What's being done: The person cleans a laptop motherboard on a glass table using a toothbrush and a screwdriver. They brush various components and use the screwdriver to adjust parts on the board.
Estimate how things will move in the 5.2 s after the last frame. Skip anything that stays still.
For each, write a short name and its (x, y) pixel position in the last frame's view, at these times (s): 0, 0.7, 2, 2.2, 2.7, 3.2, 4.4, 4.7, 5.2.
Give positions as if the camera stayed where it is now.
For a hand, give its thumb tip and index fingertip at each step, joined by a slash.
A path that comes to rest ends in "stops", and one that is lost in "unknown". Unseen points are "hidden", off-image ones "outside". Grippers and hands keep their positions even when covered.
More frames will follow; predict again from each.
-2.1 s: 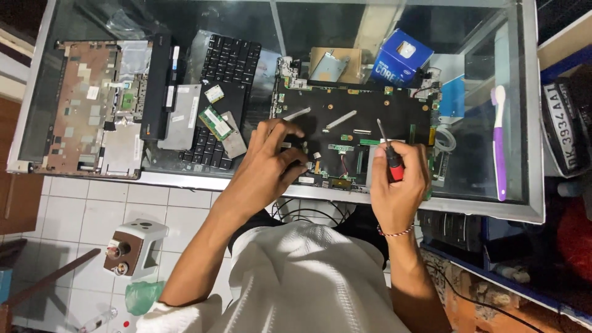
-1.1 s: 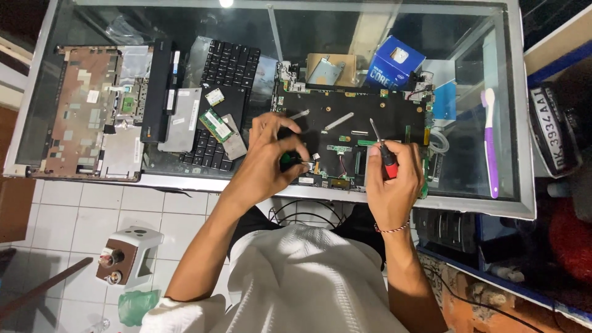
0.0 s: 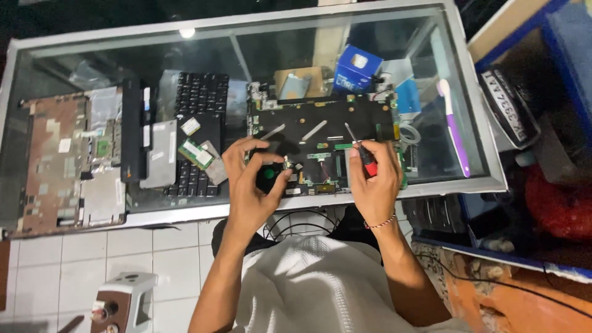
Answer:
red and black screwdriver: (364, 154) (367, 153) (417, 150) (419, 149) (418, 150) (417, 149) (418, 148) (413, 159) hidden
left hand: (290, 170)/(283, 162) (287, 171)/(279, 164) (285, 171)/(281, 157) (286, 173)/(278, 154) (291, 175)/(281, 157) (318, 163)/(317, 161) (323, 156)/(323, 153) (298, 168)/(288, 146) (311, 201)/(277, 141)
right hand: (357, 148)/(358, 146) (360, 148)/(359, 146) (406, 143)/(403, 135) (407, 143)/(403, 135) (406, 145)/(402, 138) (405, 144)/(401, 137) (406, 144)/(403, 138) (395, 148)/(394, 145) (331, 164)/(318, 132)

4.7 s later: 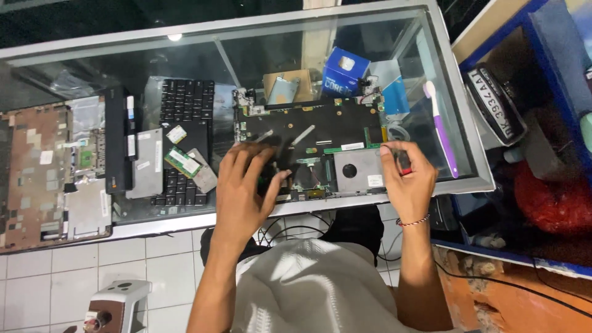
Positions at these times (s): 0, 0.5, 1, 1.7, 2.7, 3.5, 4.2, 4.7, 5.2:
red and black screwdriver: (402, 161) hidden hidden (437, 150) (323, 76) (316, 82) (318, 87) (319, 85) (319, 80)
left hand: (286, 173)/(276, 152) (301, 206)/(264, 146) (302, 208)/(265, 149) (282, 129)/(281, 117) (276, 87)/(272, 83) (275, 89)/(266, 86) (284, 98)/(281, 97) (280, 96)/(280, 96) (279, 94)/(278, 94)
right hand: (385, 151)/(383, 147) (321, 168)/(306, 136) (368, 152)/(354, 125) (430, 134)/(413, 129) (320, 80)/(322, 72) (312, 87)/(314, 79) (311, 93)/(314, 84) (320, 90)/(318, 79) (315, 82)/(318, 75)

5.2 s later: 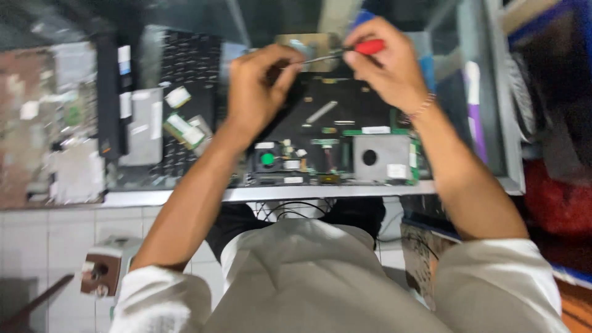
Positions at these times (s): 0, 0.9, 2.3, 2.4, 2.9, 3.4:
red and black screwdriver: (350, 52) (372, 38) (330, 78) (331, 75) (337, 69) (338, 68)
left hand: (302, 64)/(302, 64) (279, 90)/(274, 34) (258, 64)/(252, 47) (250, 59)/(250, 47) (233, 55)/(248, 46) (252, 68)/(247, 52)
right hand: (345, 54)/(350, 45) (375, 37)/(380, 20) (329, 79)/(336, 66) (330, 76)/(335, 65) (339, 71)/(339, 56) (340, 69)/(342, 52)

